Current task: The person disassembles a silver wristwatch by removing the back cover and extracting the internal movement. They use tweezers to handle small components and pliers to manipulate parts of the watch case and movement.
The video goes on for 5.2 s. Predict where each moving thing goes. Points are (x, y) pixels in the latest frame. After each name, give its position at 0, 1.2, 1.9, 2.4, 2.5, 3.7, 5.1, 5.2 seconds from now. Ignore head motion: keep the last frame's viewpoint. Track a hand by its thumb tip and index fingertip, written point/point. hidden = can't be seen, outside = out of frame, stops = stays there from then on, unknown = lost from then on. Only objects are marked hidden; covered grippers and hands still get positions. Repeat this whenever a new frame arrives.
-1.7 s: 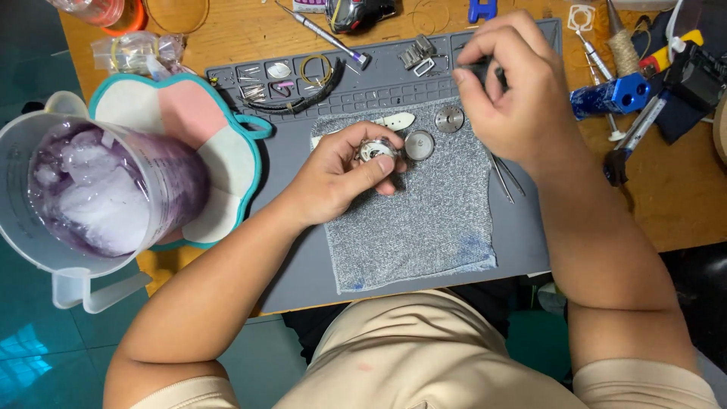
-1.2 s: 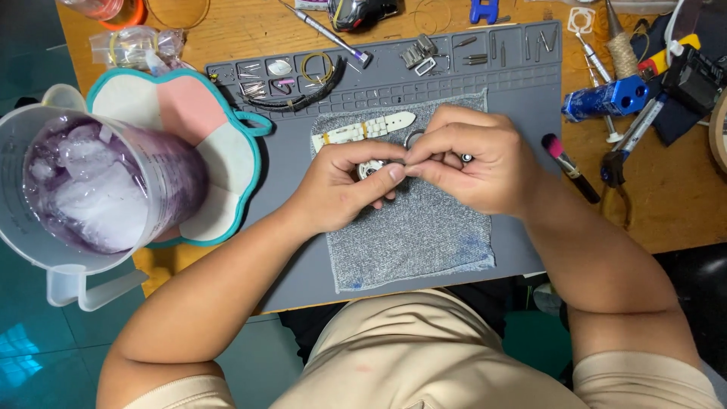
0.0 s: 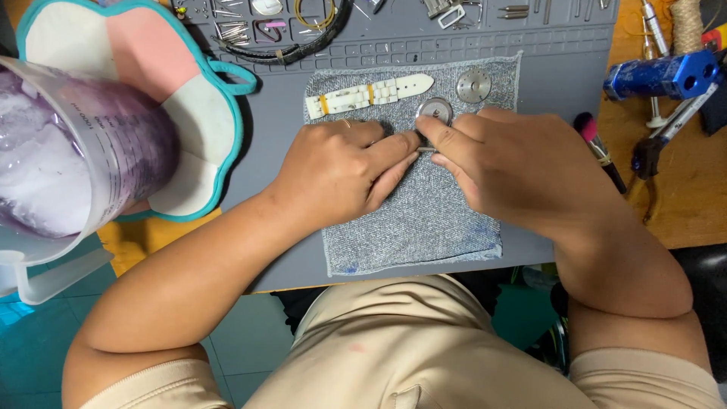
silver watch case: hidden (392, 124) (391, 125) (388, 124) (388, 125) (374, 121) stops
black tweezers: (427, 150) (430, 122) (427, 124) hidden hidden hidden hidden hidden
white plastic spacer ring: hidden (392, 123) (391, 123) (387, 123) (387, 124) (374, 120) stops
left hand: (408, 156)/(412, 143) (402, 131)/(416, 104) (400, 126)/(415, 106) (395, 122)/(409, 107) (394, 122)/(408, 107) (378, 114)/(392, 111) stops
right hand: (450, 154)/(426, 122) (452, 120)/(424, 106) (458, 122)/(422, 109) (438, 120)/(413, 102) (437, 123)/(413, 103) (443, 119)/(394, 92) (449, 114)/(400, 96) (449, 115)/(400, 95)

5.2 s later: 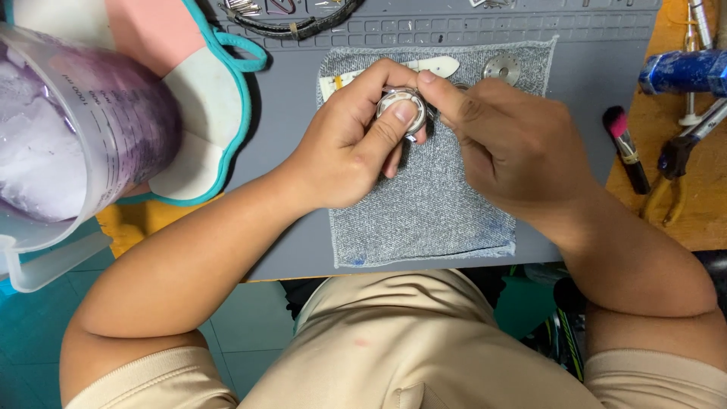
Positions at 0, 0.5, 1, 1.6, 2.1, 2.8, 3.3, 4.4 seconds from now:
silver watch case: (401, 110) (402, 110) (397, 112) (399, 114) (401, 109) (405, 108) (411, 120) (421, 125)
black tweezers: hidden hidden hidden hidden hidden (475, 100) (457, 129) (465, 120)
white plastic spacer ring: (400, 110) (400, 110) (396, 112) (398, 114) (400, 109) (404, 108) (410, 120) (421, 125)
left hand: (412, 104)/(424, 103) (410, 105)/(422, 104) (408, 105)/(421, 104) (409, 106)/(426, 97) (409, 104)/(425, 96) (419, 110)/(435, 92) (424, 125)/(438, 112) (427, 136)/(454, 113)
right hand: (476, 107)/(427, 83) (473, 109)/(427, 82) (472, 110)/(423, 82) (459, 108)/(422, 83) (465, 108)/(425, 79) (460, 101)/(454, 64) (472, 114)/(429, 104) (469, 96)/(454, 95)

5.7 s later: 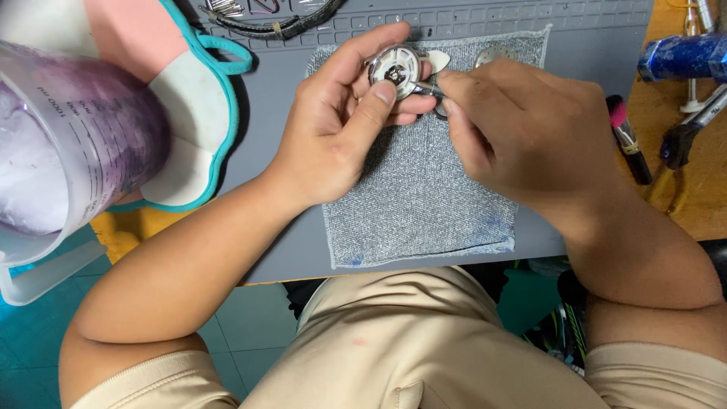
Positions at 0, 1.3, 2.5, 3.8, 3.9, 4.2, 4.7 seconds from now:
silver watch case: (394, 70) (382, 86) (376, 90) (364, 66) (370, 72) (390, 83) (394, 91)
black tweezers: (432, 91) (429, 107) (415, 106) (427, 127) (418, 130) (472, 124) (443, 133)
white plastic spacer ring: (394, 69) (383, 86) (379, 89) (425, 133) (416, 134) stops
watch movement with dial: (395, 75) (384, 88) (376, 94) (364, 68) (371, 73) (392, 84) (397, 94)
left hand: (393, 86)/(403, 31) (392, 88)/(404, 55) (377, 94)/(396, 62) (374, 84)/(370, 17) (374, 81)/(369, 15) (394, 100)/(404, 46) (403, 104)/(409, 60)
right hand: (460, 91)/(446, 81) (443, 105)/(428, 89) (436, 113)/(427, 100) (420, 154)/(435, 121) (411, 163)/(422, 117) (436, 111)/(436, 105) (431, 104)/(416, 88)

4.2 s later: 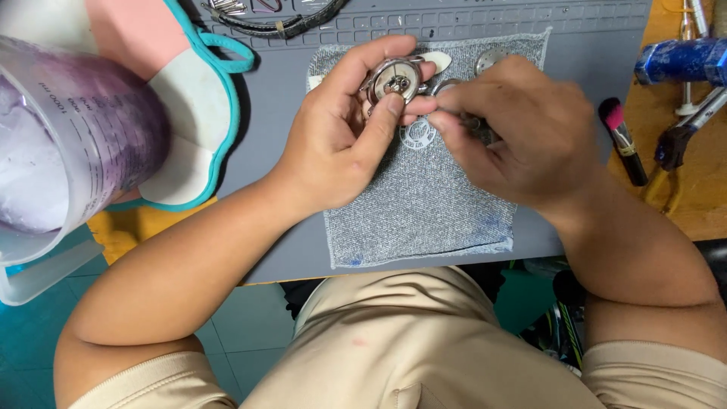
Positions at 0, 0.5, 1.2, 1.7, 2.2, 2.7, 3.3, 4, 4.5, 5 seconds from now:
silver watch case: (394, 82) (398, 91) (399, 97) (395, 98) (401, 96) (402, 95) (397, 82) (427, 97) (438, 107) (436, 102)
black tweezers: (475, 124) (446, 132) (455, 113) (463, 98) (465, 95) (474, 97) (466, 109) (468, 123) (497, 106) (510, 95)
watch movement with dial: (395, 83) (400, 93) (402, 99) (402, 97) (406, 98) (405, 96) (396, 82) (420, 97) (436, 104) (448, 89)
left hand: (397, 99)/(408, 46) (406, 103)/(413, 59) (408, 112)/(418, 69) (405, 110)/(409, 66) (410, 115)/(411, 67) (404, 110)/(406, 70) (400, 97)/(408, 48) (399, 129)/(413, 43) (403, 133)/(417, 44) (401, 130)/(424, 41)
right hand: (439, 111)/(438, 105) (433, 104)/(419, 87) (430, 97)/(424, 96) (419, 99)/(420, 100) (421, 99)/(424, 107) (437, 100)/(442, 109) (457, 110)/(472, 99) (437, 113)/(435, 94) (441, 117)/(454, 105) (448, 96)/(460, 64)

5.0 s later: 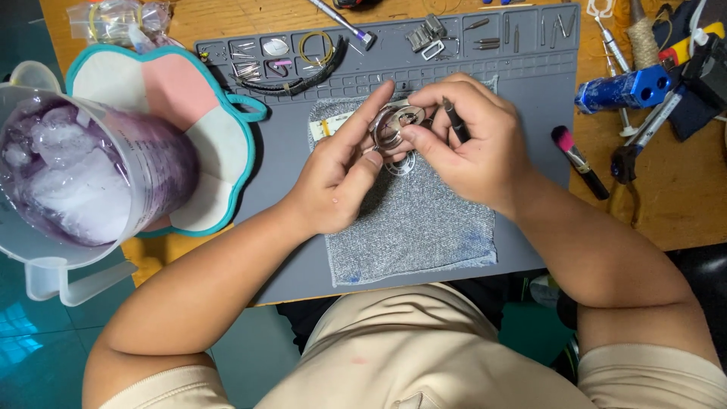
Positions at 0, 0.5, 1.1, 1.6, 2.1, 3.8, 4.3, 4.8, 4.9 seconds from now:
silver watch case: (394, 125) (375, 130) (385, 147) (387, 148) (393, 151) (328, 167) stops
black tweezers: (456, 120) (474, 175) (417, 145) (405, 146) (399, 145) (435, 169) (472, 130) stops
watch movement with dial: (408, 118) (439, 189) (434, 210) hidden hidden (451, 204) (439, 210) (422, 201) (428, 207)
left hand: (376, 152)/(387, 86) (377, 131)/(378, 120) (382, 152)/(371, 148) (373, 152)/(365, 152) (373, 153)/(360, 158) (462, 229)/(446, 200) (453, 221)/(445, 213) (440, 206)/(440, 195) (442, 217)/(444, 205)
right hand: (410, 124)/(415, 101) (446, 184)/(451, 182) (398, 152)/(400, 140) (390, 160)/(389, 139) (391, 161)/(405, 154) (458, 146)/(470, 131) unknown

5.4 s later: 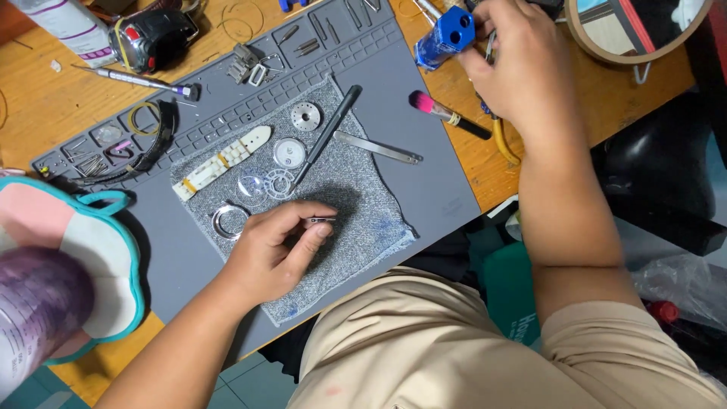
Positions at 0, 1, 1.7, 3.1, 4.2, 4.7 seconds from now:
watch movement with dial: (321, 219) (297, 206) (235, 190) (257, 191) (261, 191) (265, 190)
yellow-handled pliers: (500, 127) (537, 108) (336, 139) (360, 166) (369, 166) (370, 166)
left hand: (326, 230)/(332, 214) (300, 216)/(308, 200) (237, 196)/(252, 185) (256, 198)/(267, 188) (258, 192)/(276, 204) (265, 187)/(278, 207)
right hand: (467, 44)/(479, 31) (536, 127)/(558, 142) (309, 165)/(343, 155) (325, 183)/(356, 167) (334, 182)/(370, 167) (333, 179)/(374, 167)

